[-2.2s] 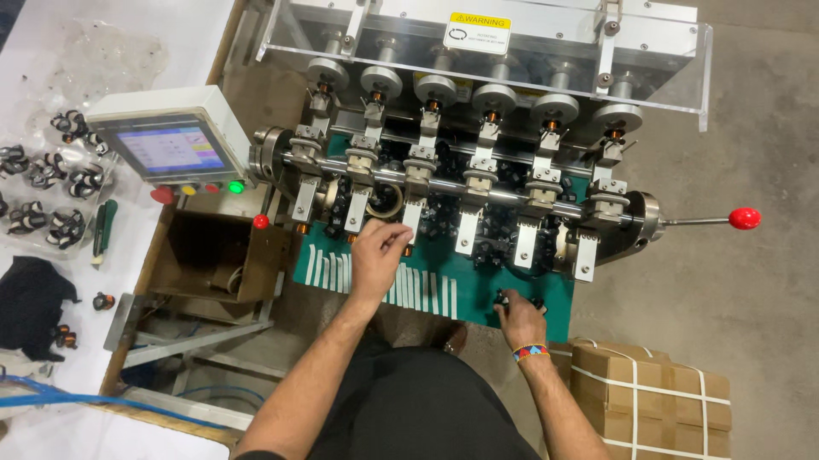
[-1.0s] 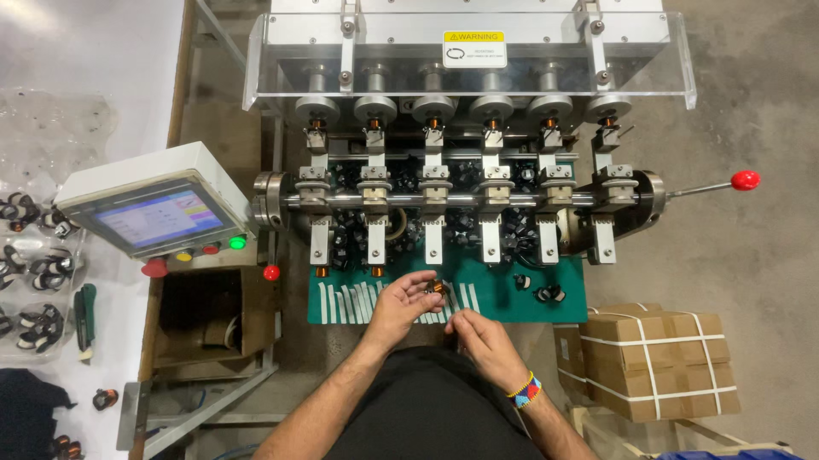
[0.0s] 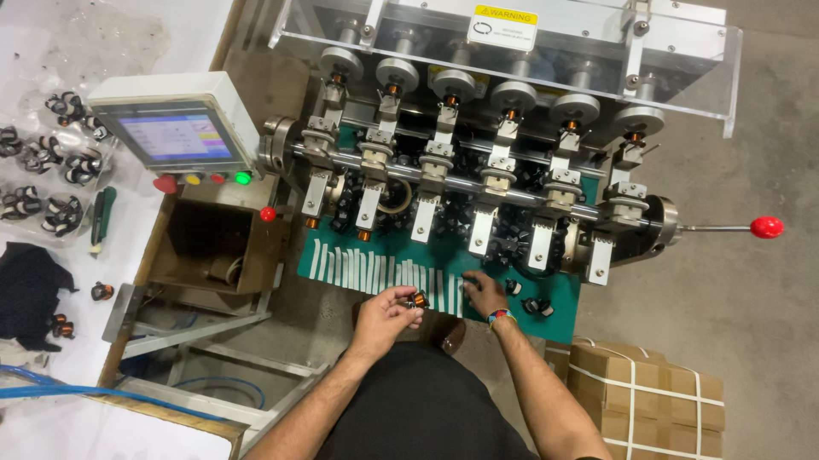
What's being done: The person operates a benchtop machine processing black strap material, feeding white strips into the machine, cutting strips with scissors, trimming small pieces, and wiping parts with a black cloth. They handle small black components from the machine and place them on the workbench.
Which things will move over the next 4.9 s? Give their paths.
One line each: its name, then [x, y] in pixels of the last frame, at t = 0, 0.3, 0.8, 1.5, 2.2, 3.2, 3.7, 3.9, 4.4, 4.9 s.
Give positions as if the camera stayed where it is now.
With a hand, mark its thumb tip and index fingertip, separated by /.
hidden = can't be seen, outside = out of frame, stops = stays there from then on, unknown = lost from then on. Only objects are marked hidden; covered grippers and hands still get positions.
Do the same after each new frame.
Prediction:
black bobbin with copper coil: [417, 300] [409, 294] [429, 297] [435, 285] [457, 315] [430, 300] [505, 291] [508, 299] stops
black bobbin with copper coil: [363, 235] [363, 235] [363, 235] [363, 235] [363, 235] [363, 235] [369, 235] [368, 238] [374, 242] [386, 291]
white tape strip: [459, 296] [432, 323] [433, 336] [445, 301] [455, 312] hidden hidden hidden hidden hidden
left hand: [417, 310]/[416, 289] [418, 307]/[417, 278] [427, 315]/[444, 294] [435, 296]/[445, 276] [443, 330]/[451, 278] [438, 295]/[434, 299] [391, 225]/[383, 207] [354, 226]/[352, 218] [400, 276]/[404, 277] [386, 307]/[395, 289]
right hand: [457, 278]/[459, 269] [440, 302]/[441, 297] [442, 308]/[448, 293] [453, 323]/[452, 324] [465, 312]/[462, 301] [443, 322]/[448, 307] [492, 296]/[499, 285] [450, 311]/[453, 300] [378, 243]/[371, 245] [410, 282]/[412, 313]

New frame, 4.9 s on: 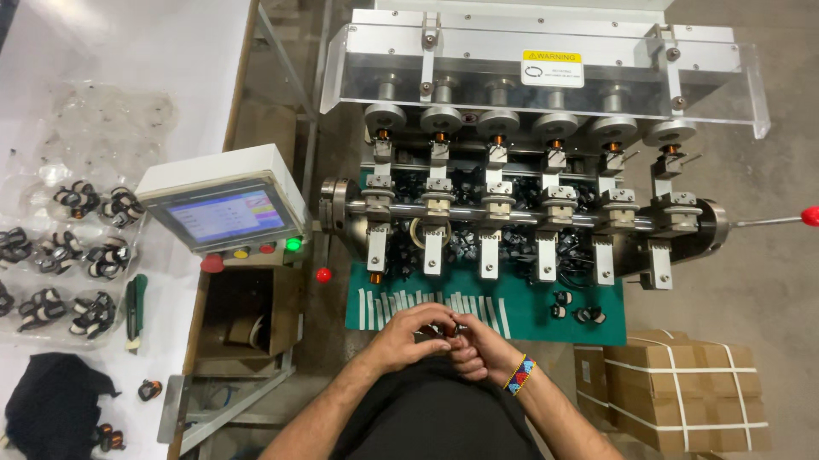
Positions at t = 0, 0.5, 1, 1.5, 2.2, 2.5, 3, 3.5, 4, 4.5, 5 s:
black bobbin with copper coil: [450, 328] [458, 304] [493, 314] [455, 335] [488, 331] [475, 322] [494, 332] [508, 340] [535, 313] [541, 310] [541, 310]
black bobbin with copper coil: [376, 277] [376, 277] [376, 277] [376, 277] [376, 277] [376, 277] [376, 277] [376, 277] [367, 269] [377, 278] [427, 334]
white tape strip: [503, 317] [503, 317] [503, 317] [490, 317] [488, 363] [481, 333] [487, 328] hidden hidden hidden hidden
left hand: [444, 343]/[450, 324] [449, 313]/[456, 296] [480, 323]/[475, 304] [447, 342]/[439, 323] [478, 348]/[489, 322] [472, 332]/[476, 312] [480, 346]/[485, 310] [497, 342]/[492, 324] [374, 243]/[361, 232] [383, 288]/[388, 286] [428, 346]/[435, 317]
right hand: [456, 311]/[465, 343] [476, 332]/[471, 345] [481, 349]/[481, 364] [485, 296]/[483, 288] [494, 338]/[500, 313] [493, 353]/[488, 356] [504, 323]/[499, 311] [513, 352]/[506, 330] [523, 313]/[525, 298] [386, 283]/[376, 281] [441, 313]/[442, 343]

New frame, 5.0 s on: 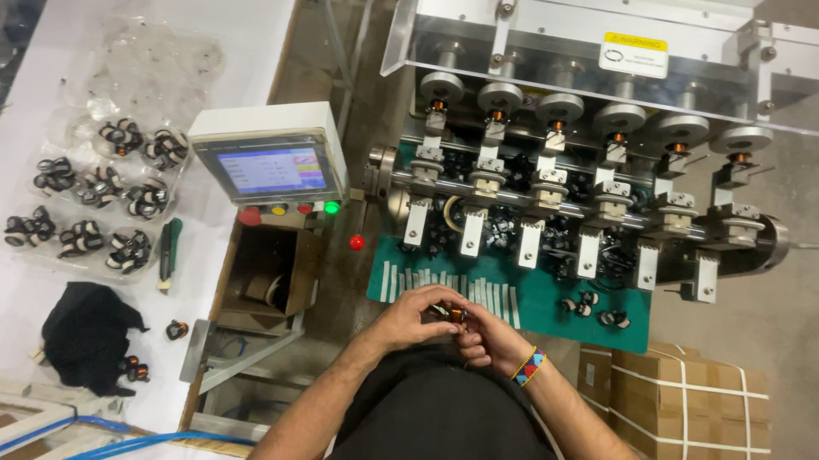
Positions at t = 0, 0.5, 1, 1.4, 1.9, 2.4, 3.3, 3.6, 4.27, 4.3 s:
black bobbin with copper coil: [456, 314] [515, 317] [519, 299] [483, 318] [479, 306] [499, 309] [556, 325] [520, 329] [494, 326] [494, 324]
white tape strip: [514, 307] [514, 307] [514, 307] [514, 307] [516, 309] [489, 337] [567, 329] [525, 334] hidden hidden
left hand: [452, 327]/[463, 299] [497, 319]/[505, 303] [497, 302]/[498, 290] [476, 323]/[468, 304] [476, 314]/[472, 296] [484, 324]/[491, 287] [522, 318]/[531, 311] [503, 332]/[514, 308] [484, 336]/[493, 311] [485, 334]/[492, 314]
right hand: [466, 296]/[463, 326] [522, 317]/[515, 325] [499, 342]/[499, 358] [500, 283]/[497, 272] [508, 286]/[508, 274] [498, 329]/[499, 317] [563, 327]/[563, 324] [535, 310]/[537, 296] [500, 329]/[501, 317] [499, 334]/[501, 318]

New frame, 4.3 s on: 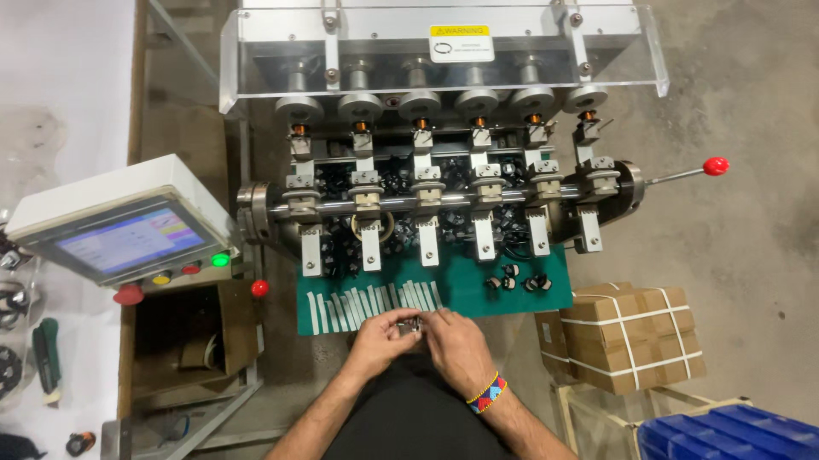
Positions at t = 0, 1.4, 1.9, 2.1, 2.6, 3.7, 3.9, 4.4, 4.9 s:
empty black bobbin: hidden hidden hidden hidden hidden [442, 297] [439, 302] [454, 294] [513, 284]
empty black bobbin: hidden hidden hidden hidden hidden [413, 325] [408, 336] [403, 301] [441, 318]
left hand: [418, 333]/[422, 310] [434, 248]/[420, 216] [447, 256]/[428, 222] [448, 251]/[435, 215] [455, 251]/[441, 224] [445, 278]/[460, 298] [436, 285]/[454, 309] [411, 266]/[440, 274] [463, 286]/[472, 288]
right hand: [425, 331]/[423, 315] [529, 379]/[527, 376] [515, 382]/[513, 383] [511, 384]/[509, 383] [497, 389]/[497, 388] [453, 316]/[453, 295] [433, 309]/[433, 286] [449, 295]/[448, 286] [506, 282]/[492, 279]

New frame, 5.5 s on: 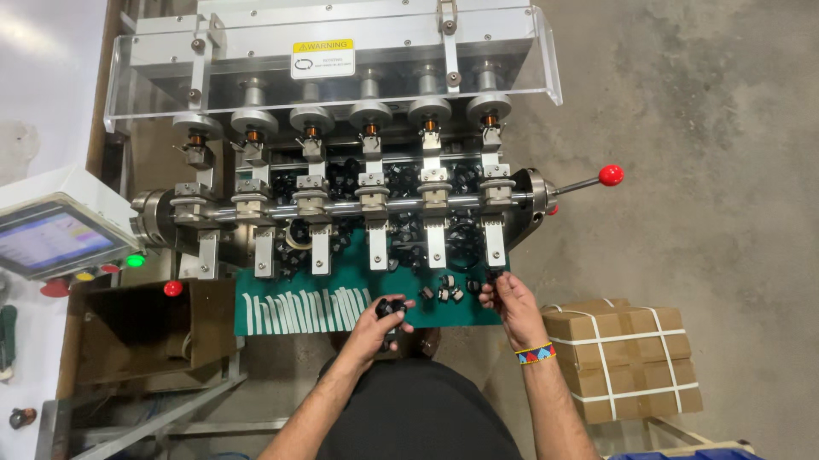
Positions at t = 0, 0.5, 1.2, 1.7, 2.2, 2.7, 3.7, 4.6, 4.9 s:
empty black bobbin: hidden [411, 308] [437, 276] stops
empty black bobbin: hidden hidden [378, 312] [379, 303] [372, 275] stops
empty black bobbin: hidden hidden hidden hidden [317, 322] [326, 312] [329, 280] [315, 279] [315, 279]
empty black bobbin: hidden hidden hidden hidden hidden hidden [255, 312] [260, 282] [256, 281]
empty black bobbin: [389, 326] [400, 313] [394, 335] [371, 337] [348, 339] [343, 340] hidden [297, 329] [292, 308]
left hand: [402, 309]/[405, 292] [423, 310]/[424, 286] [404, 308]/[398, 299] [398, 309]/[393, 280] [357, 314]/[364, 304] [355, 293]/[354, 307] [328, 317]/[326, 292] [303, 320]/[313, 310] [291, 299]/[299, 294]
right hand: [501, 272]/[488, 275] [468, 287]/[454, 287] [445, 267]/[440, 268] [399, 299]/[396, 291] [403, 267]/[395, 271] [362, 315]/[363, 297] [375, 274]/[367, 279] [332, 283]/[334, 280] [319, 295]/[324, 286]

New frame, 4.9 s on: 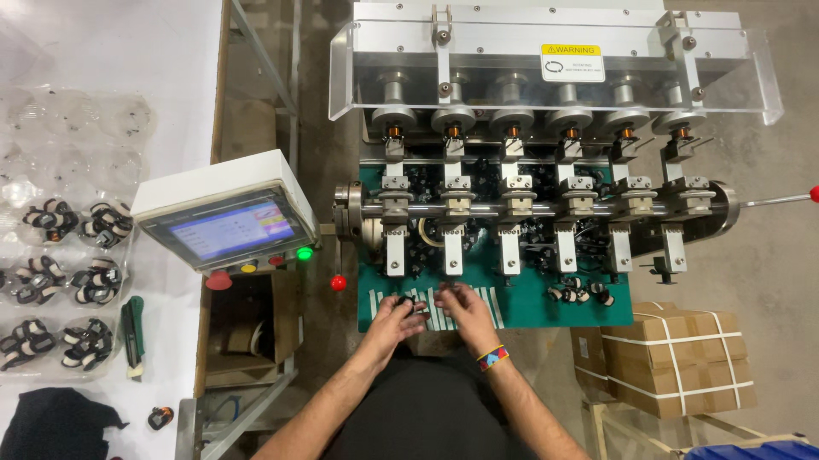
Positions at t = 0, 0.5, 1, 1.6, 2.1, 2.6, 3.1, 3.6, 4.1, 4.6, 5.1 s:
bunch of taped black coils: [601, 293] [601, 293] [601, 293] [601, 293] [605, 287] [555, 293] [544, 294] [533, 291] [376, 410] outside outside
empty black bobbin: [409, 307] [395, 306] [395, 288] [396, 284] [374, 284] hidden hidden hidden hidden hidden hidden
left hand: [411, 298]/[411, 292] [383, 292]/[387, 310] [372, 286]/[382, 294] [387, 275]/[398, 276] [371, 268]/[385, 273] [389, 345]/[374, 355] [389, 411]/[373, 431] [380, 415]/[370, 434] [395, 429]/[395, 426] outside/[343, 450] [183, 427]/[158, 425]
right hand: [440, 294]/[437, 285] [398, 315]/[397, 299] [406, 281]/[393, 286] [408, 281]/[391, 284] [553, 280]/[577, 263] [518, 295]/[528, 271] [526, 310]/[521, 280] [519, 302]/[515, 285] [381, 418]/[364, 407] outside [272, 428]/[246, 420]

